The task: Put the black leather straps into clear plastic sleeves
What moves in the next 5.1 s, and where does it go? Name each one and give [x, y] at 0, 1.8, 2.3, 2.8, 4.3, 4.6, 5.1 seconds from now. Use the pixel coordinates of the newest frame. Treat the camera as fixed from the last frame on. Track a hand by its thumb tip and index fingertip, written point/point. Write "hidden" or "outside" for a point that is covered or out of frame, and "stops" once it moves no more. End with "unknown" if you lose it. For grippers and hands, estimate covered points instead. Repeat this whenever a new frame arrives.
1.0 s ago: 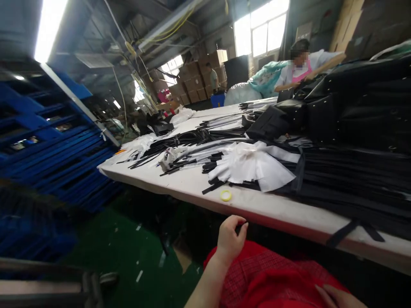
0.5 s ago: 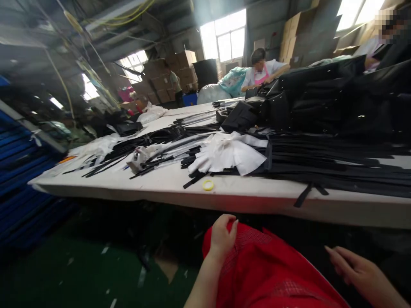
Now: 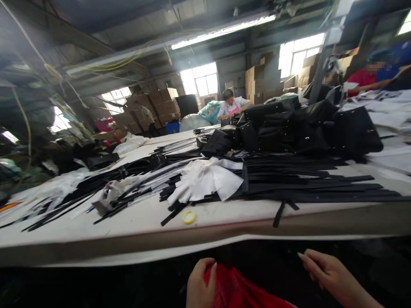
clear plastic sleeve: hidden hidden [217, 163] [249, 176] [237, 225] [241, 223] [283, 218]
black leather strap: hidden hidden hidden hidden hidden [274, 174] [292, 182]
left hand: [216, 264]/[216, 263] [237, 163]/[238, 165] [227, 167]/[228, 167] [232, 207]/[233, 215] [239, 216]/[235, 224] [243, 216]/[240, 220] [277, 219]/[276, 220]

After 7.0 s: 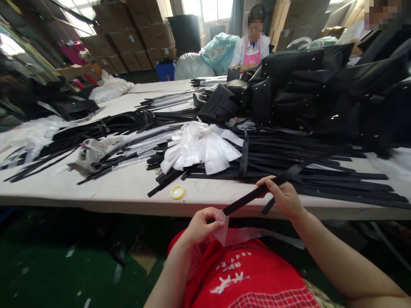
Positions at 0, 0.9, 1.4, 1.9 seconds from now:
clear plastic sleeve: [258, 234] [259, 237] [245, 230] [234, 224]
black leather strap: [273, 183] [270, 186] [265, 176] [248, 195]
right hand: [266, 181]/[257, 186] [262, 183]/[255, 189] [258, 177]/[243, 181] [245, 190]/[232, 187]

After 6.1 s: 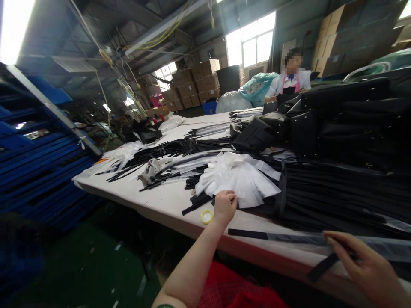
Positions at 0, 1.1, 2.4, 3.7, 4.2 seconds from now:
clear plastic sleeve: [340, 242] [358, 259] stops
black leather strap: [328, 240] [344, 259] stops
clear plastic sleeve: [231, 190] [246, 272] [262, 258] [276, 277] [255, 256]
black leather strap: hidden hidden [313, 178] [299, 236] [311, 230]
left hand: [237, 199]/[237, 199] [218, 297]/[218, 297] [260, 251]/[257, 255] [278, 285]/[272, 287] [252, 267]/[250, 267]
right hand: [329, 244]/[324, 235] [234, 183]/[235, 181] [322, 180]/[313, 176] [267, 262]/[256, 260] [320, 223]/[306, 222]

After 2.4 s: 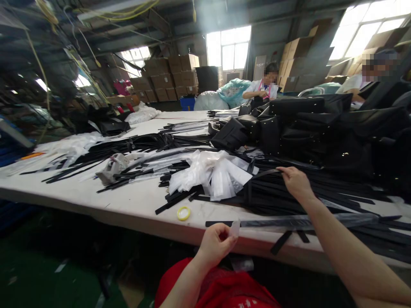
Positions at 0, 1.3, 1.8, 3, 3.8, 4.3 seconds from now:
clear plastic sleeve: [236, 244] [248, 256] [229, 244] [246, 236] [270, 226] [262, 242]
black leather strap: [276, 172] [266, 219] [274, 212] [273, 212] [291, 210] [284, 212]
left hand: [235, 238]/[232, 242] [250, 263]/[245, 266] [228, 253]/[226, 254] [241, 231]/[241, 247] [267, 217]/[262, 231] [270, 213]/[265, 227]
right hand: [283, 173]/[276, 170] [241, 245]/[232, 247] [282, 205]/[272, 206] [253, 216]/[243, 217] [292, 202]/[275, 200] [277, 211]/[260, 208]

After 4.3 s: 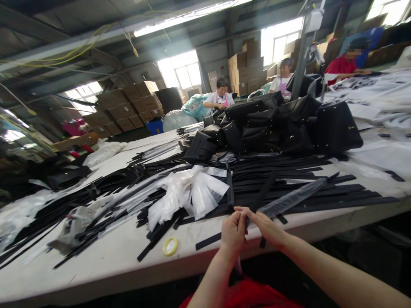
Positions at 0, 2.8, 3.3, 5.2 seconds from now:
clear plastic sleeve: [241, 244] [269, 204] [279, 198] [279, 198]
black leather strap: [254, 207] [265, 207] [274, 202] [274, 202]
left hand: [244, 213]/[246, 227] [178, 250]/[173, 246] [204, 208]/[201, 203] [170, 289]/[175, 298]
right hand: [246, 209]/[236, 211] [282, 195]/[277, 191] [270, 220]/[264, 217] unknown

